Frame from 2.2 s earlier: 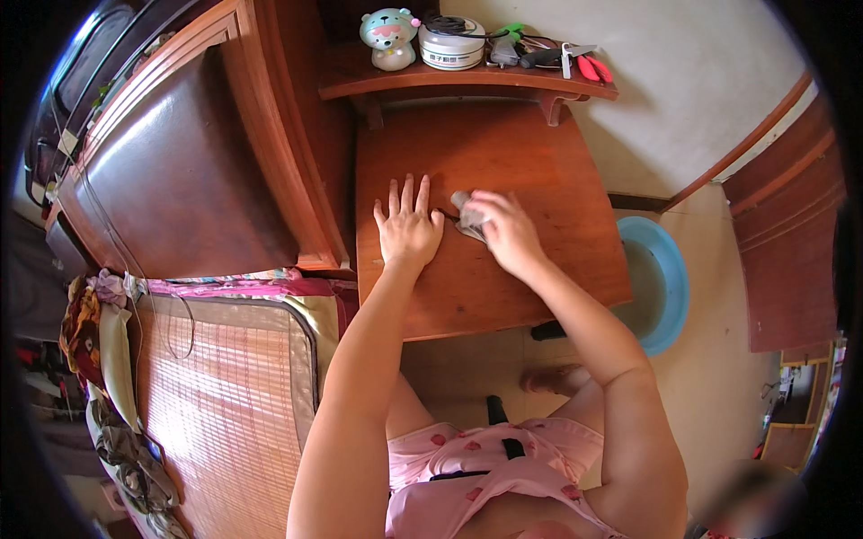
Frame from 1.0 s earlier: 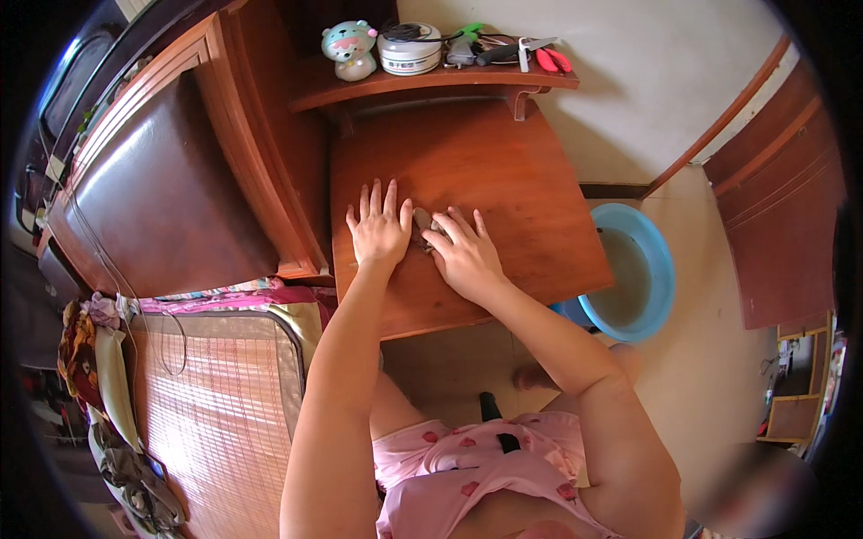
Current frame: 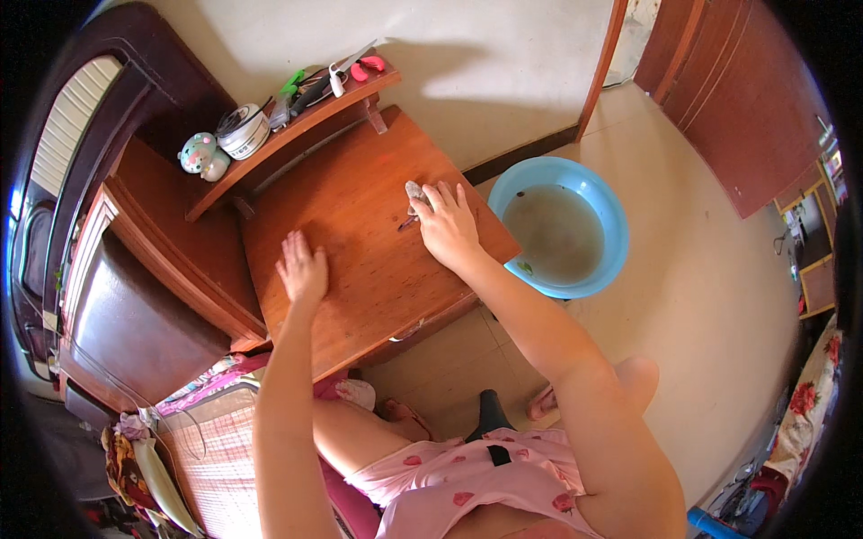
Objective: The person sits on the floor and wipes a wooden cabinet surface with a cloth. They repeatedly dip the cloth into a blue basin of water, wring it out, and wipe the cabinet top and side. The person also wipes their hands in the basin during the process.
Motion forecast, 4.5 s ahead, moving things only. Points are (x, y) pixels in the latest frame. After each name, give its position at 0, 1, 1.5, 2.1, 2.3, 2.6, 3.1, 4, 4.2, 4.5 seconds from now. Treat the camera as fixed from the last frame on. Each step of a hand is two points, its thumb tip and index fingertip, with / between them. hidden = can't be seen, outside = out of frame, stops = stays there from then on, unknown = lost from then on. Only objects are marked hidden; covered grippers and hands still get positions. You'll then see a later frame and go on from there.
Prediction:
gray cleaning cloth: (417, 199) (493, 216) (556, 234) (551, 236) (550, 236) (565, 231) (553, 227) (561, 235) (559, 230) (558, 222)
left hand: (320, 247)/(296, 231) (507, 206)/(501, 202) (538, 210)/(525, 202) (541, 244)/(529, 235) (542, 239)/(525, 240) (545, 211)/(563, 219) (535, 217)/(551, 217) (529, 226)/(534, 230) (539, 215)/(558, 221) (541, 205)/(554, 212)
right hand: (427, 217)/(418, 201) (471, 233)/(469, 222) (564, 245)/(558, 234) (564, 248)/(567, 237) (557, 246)/(558, 233) (564, 236)/(559, 233) (559, 222)/(562, 226) (578, 211)/(569, 220) (560, 234)/(564, 233) (556, 226)/(565, 223)

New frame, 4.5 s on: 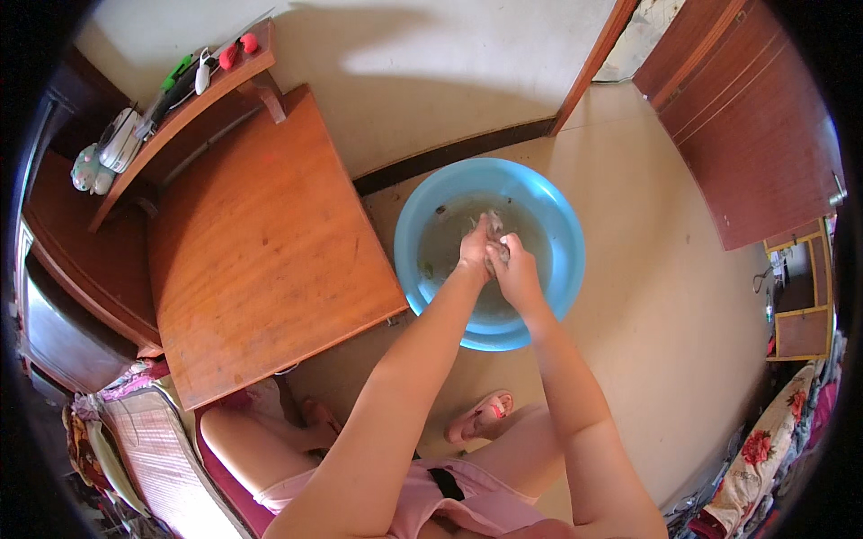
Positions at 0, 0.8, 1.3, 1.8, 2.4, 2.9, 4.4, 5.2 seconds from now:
gray cleaning cloth: (496, 240) (476, 253) (499, 253) (497, 247) (482, 250) (493, 246) (488, 241) (490, 251)
left hand: (480, 215)/(498, 224) (445, 229)/(430, 221) (453, 254)/(443, 223) (480, 233)/(460, 232) (467, 226)/(486, 235) (454, 224)/(460, 222) (474, 224)/(491, 228) (457, 235)/(456, 232)
right hand: (489, 249)/(502, 245) (507, 272)/(524, 265) (517, 247)/(534, 249) (500, 263)/(505, 238) (481, 257)/(490, 259) (521, 249)/(531, 243) (483, 243)/(494, 242) (508, 259)/(517, 245)

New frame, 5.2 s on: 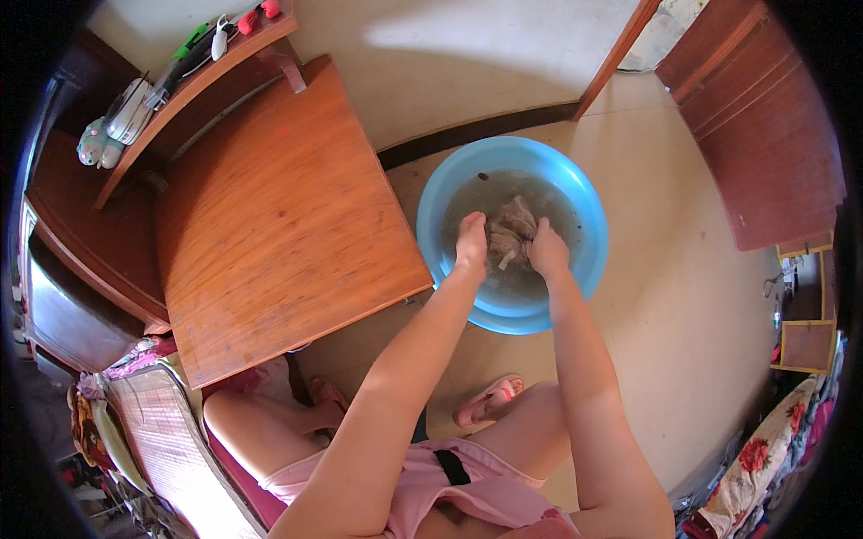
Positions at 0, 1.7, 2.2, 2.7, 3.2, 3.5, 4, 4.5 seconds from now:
gray cleaning cloth: (511, 232) (551, 214) (526, 226) (524, 238) (524, 233) (526, 231) (517, 237) (510, 260)
left hand: (479, 214)/(477, 211) (514, 226)/(496, 226) (504, 194)/(528, 203) (544, 242)/(546, 232) (537, 259)/(536, 254) (530, 255)/(521, 243) (523, 259)/(508, 237) (516, 232)/(512, 238)
right hand: (528, 241)/(538, 227) (556, 215)/(565, 192) (532, 239)/(533, 217) (524, 213)/(512, 212) (519, 202)/(512, 196) (530, 200)/(521, 203) (523, 203)/(514, 210) (532, 202)/(540, 199)

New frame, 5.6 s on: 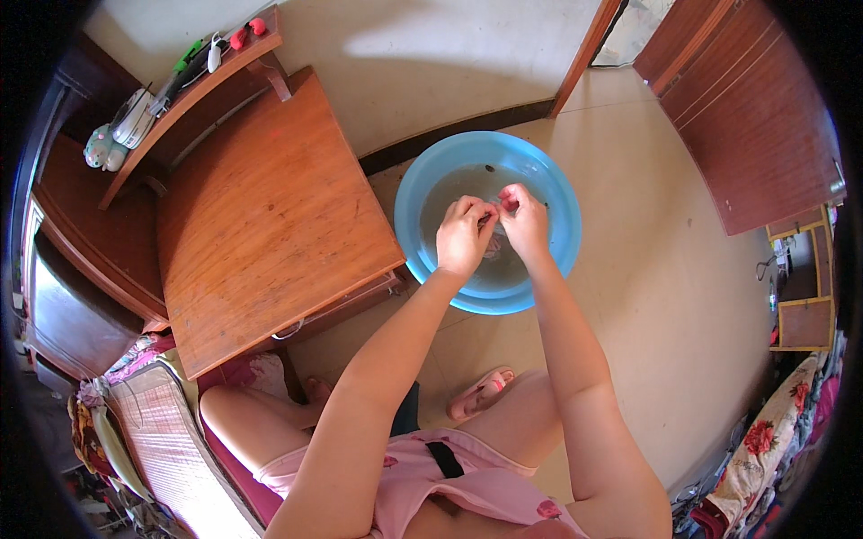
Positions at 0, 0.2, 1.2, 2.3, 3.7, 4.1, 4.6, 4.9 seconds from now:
gray cleaning cloth: (492, 240) (493, 237) (491, 241) (491, 258) (467, 184) (325, 182) (268, 202) (271, 196)
left hand: (493, 216)/(488, 213) (487, 213)/(482, 210) (494, 213)/(492, 210) (497, 232)/(495, 225) (450, 171)/(444, 162) (290, 161)/(290, 147) (252, 238)/(232, 213) (249, 249)/(226, 221)
right hand: (494, 204)/(505, 197) (497, 203)/(507, 196) (506, 207)/(509, 202) (583, 209)/(584, 206) (494, 190)/(500, 166) (344, 179)/(338, 152) (283, 221)/(290, 168) (252, 211)/(271, 168)

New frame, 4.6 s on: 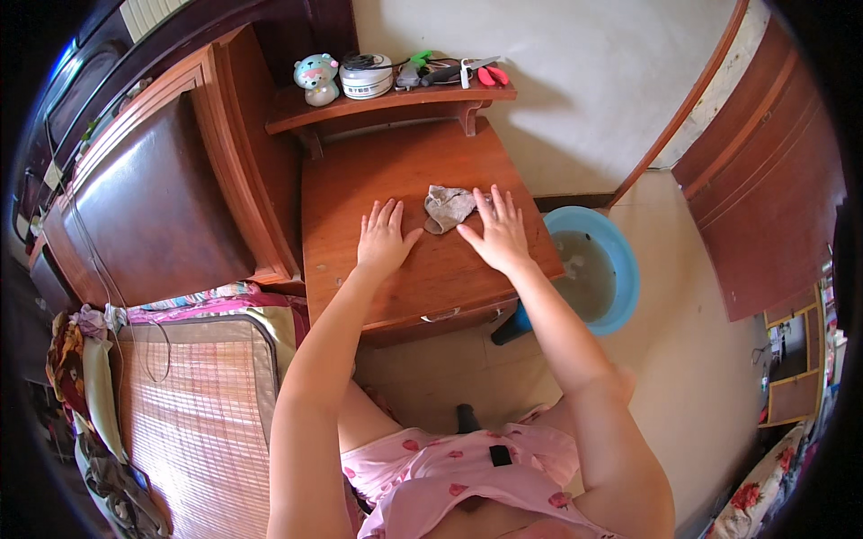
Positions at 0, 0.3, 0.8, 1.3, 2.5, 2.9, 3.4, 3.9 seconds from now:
gray cleaning cloth: (449, 208) (446, 204) (401, 195) (489, 190) (510, 225) (488, 182) (473, 156) (468, 146)
right hand: (460, 227)/(476, 189) (426, 210)/(447, 183) (400, 202)/(397, 184) (494, 200)/(493, 179) (509, 236)/(514, 211) (489, 192)/(495, 170) (474, 164)/(476, 151) (477, 156)/(477, 141)

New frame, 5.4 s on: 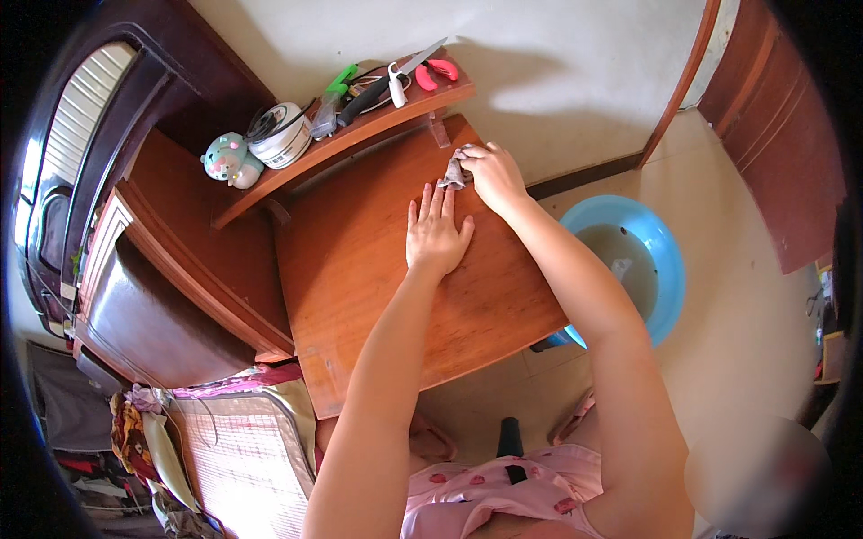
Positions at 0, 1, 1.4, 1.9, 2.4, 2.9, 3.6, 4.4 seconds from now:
gray cleaning cloth: (458, 168) (436, 153) (443, 167) (439, 128) (434, 135) (435, 137) (450, 158) (398, 136)
right hand: (475, 168)/(462, 160) (456, 155)/(442, 151) (460, 175)/(450, 168) (447, 137)/(428, 122) (442, 138)/(428, 130) (444, 136)/(436, 134) (462, 160)/(465, 155) (406, 138)/(404, 126)

